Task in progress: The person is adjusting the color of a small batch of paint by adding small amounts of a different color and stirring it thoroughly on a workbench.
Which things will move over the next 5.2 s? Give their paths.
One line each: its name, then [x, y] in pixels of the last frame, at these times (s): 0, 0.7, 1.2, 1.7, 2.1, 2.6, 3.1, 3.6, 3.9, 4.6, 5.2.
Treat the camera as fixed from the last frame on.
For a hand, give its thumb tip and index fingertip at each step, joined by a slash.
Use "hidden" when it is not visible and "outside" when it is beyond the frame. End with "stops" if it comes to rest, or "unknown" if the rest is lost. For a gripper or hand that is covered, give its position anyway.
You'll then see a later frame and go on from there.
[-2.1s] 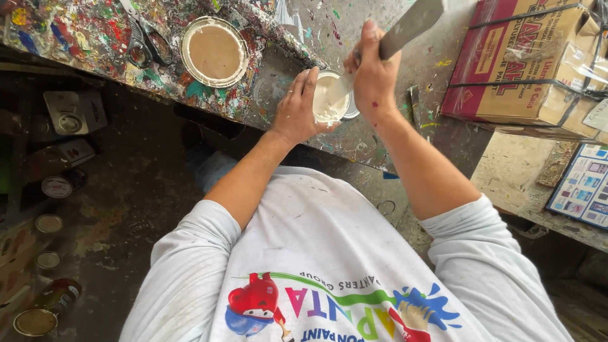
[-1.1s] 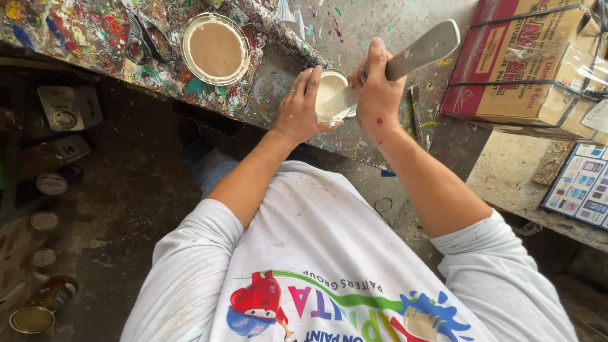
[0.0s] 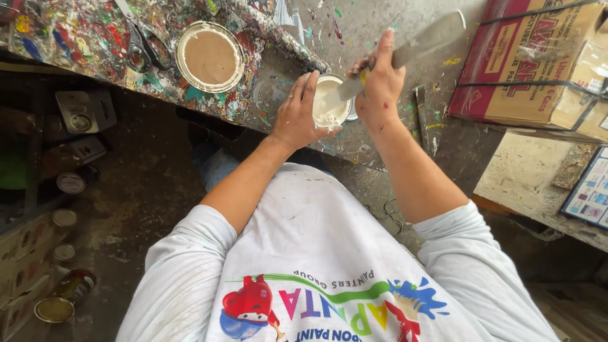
long metal mixing spatula: [385, 65] [386, 59] [384, 38] [387, 75] [406, 58] [370, 73] [378, 113] [370, 81] [392, 102] [392, 135] [378, 69]
right hand: [388, 33]/[377, 55] [378, 21]/[377, 56] outside/[389, 33] [370, 56]/[366, 86] [408, 24]/[396, 56] [344, 58]/[352, 91] [350, 101]/[360, 128] [361, 60]/[353, 83] [404, 78]/[384, 97] [380, 125]/[368, 138] [366, 46]/[363, 67]

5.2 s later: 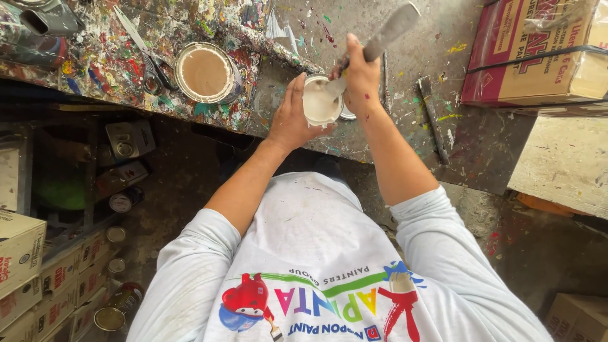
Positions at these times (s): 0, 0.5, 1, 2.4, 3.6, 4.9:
long metal mixing spatula: [363, 57] [407, 99] [367, 112] [379, 75] [365, 64] [350, 81]
right hand: [347, 37]/[347, 58] [423, 73]/[399, 97] [348, 100]/[350, 123] [375, 52]/[362, 73] [359, 37]/[350, 67] [338, 62]/[337, 86]

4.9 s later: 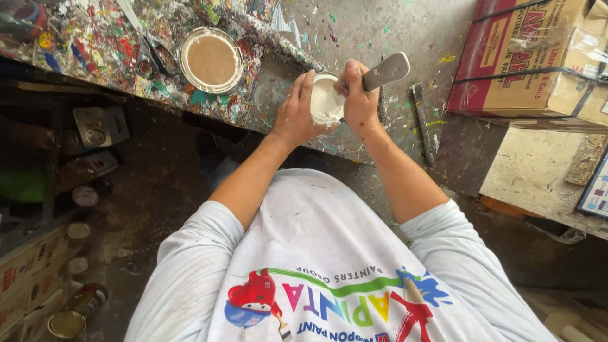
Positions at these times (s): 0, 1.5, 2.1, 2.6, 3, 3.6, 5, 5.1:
long metal mixing spatula: [361, 83] [390, 39] [368, 69] [388, 43] [361, 76] [391, 49] [389, 40] [386, 35]
right hand: [352, 64]/[348, 87] [383, 5]/[378, 37] [357, 45]/[354, 74] [381, 14]/[374, 41] [357, 55]/[350, 78] [388, 21]/[378, 49] [377, 9]/[379, 41] [375, 7]/[373, 38]

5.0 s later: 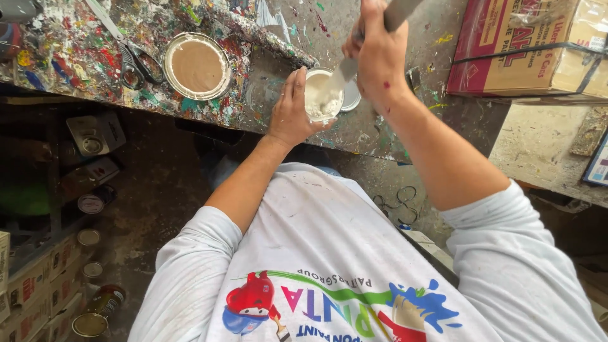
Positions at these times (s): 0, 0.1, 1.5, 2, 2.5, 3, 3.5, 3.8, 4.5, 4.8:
long metal mixing spatula: [378, 32] [375, 27] [382, 57] [396, 32] [370, 54] [401, 61] [393, 58] [388, 71] [346, 152] [355, 155]
right hand: [364, 0]/[368, 34] outside/[361, 31] [372, 32]/[370, 53] outside/[392, 30] [369, 21]/[365, 55] [402, 29]/[385, 64] [382, 30]/[384, 60] [377, 50]/[376, 76] [327, 142]/[331, 152] [339, 156]/[340, 160]

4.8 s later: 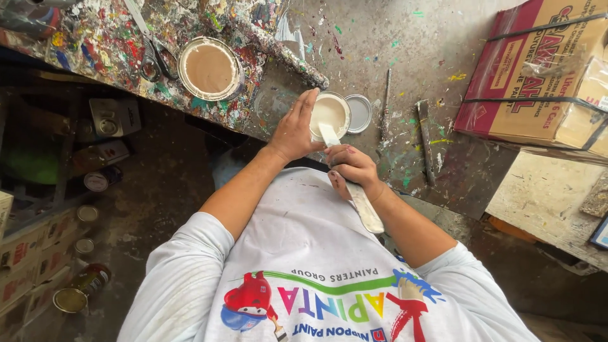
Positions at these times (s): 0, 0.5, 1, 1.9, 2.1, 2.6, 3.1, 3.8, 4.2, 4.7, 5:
long metal mixing spatula: [348, 175] [348, 128] [386, 102] [400, 113] [400, 113] [400, 113] [373, 134] [381, 125] [372, 147] [373, 101] [395, 123]
right hand: [330, 172]/[332, 177] [324, 119]/[336, 137] [387, 77]/[377, 96] [279, 309]/[277, 287] [229, 312]/[255, 298] [336, 178]/[363, 174] [349, 146]/[349, 133] [366, 121]/[359, 124] [353, 144]/[347, 131] [362, 99]/[358, 113] [381, 117]/[376, 118]

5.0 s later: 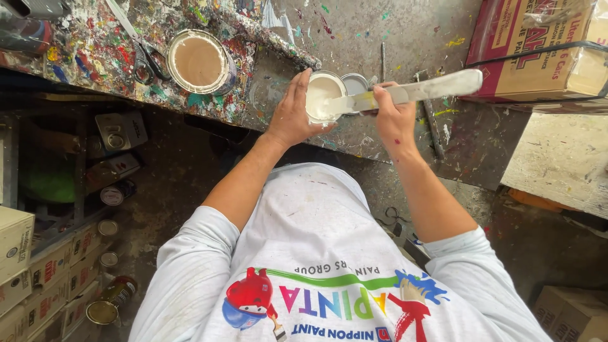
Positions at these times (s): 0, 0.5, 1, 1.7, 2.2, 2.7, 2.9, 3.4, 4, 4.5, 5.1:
long metal mixing spatula: [391, 95] [368, 123] [366, 86] [353, 74] [353, 83] [368, 71] [372, 66] [326, 20] [354, 87] [328, 94] [375, 85]
left hand: [333, 125]/[309, 70] [334, 127]/[309, 70] [332, 127]/[308, 70] [333, 127]/[306, 71] [333, 126]/[302, 70] [326, 124]/[292, 70] [330, 126]/[293, 68] [321, 126]/[293, 65] [319, 128]/[293, 67] [318, 131]/[285, 64] [313, 127]/[286, 64]
right hand: [377, 91]/[372, 93] [353, 119]/[343, 110] [347, 91]/[338, 85] [337, 92]/[328, 88] [335, 88]/[324, 73] [354, 70]/[354, 80] [358, 60]/[359, 70] [295, 15]/[329, 35] [330, 86]/[334, 89] [317, 96]/[316, 90] [360, 78]/[362, 81]

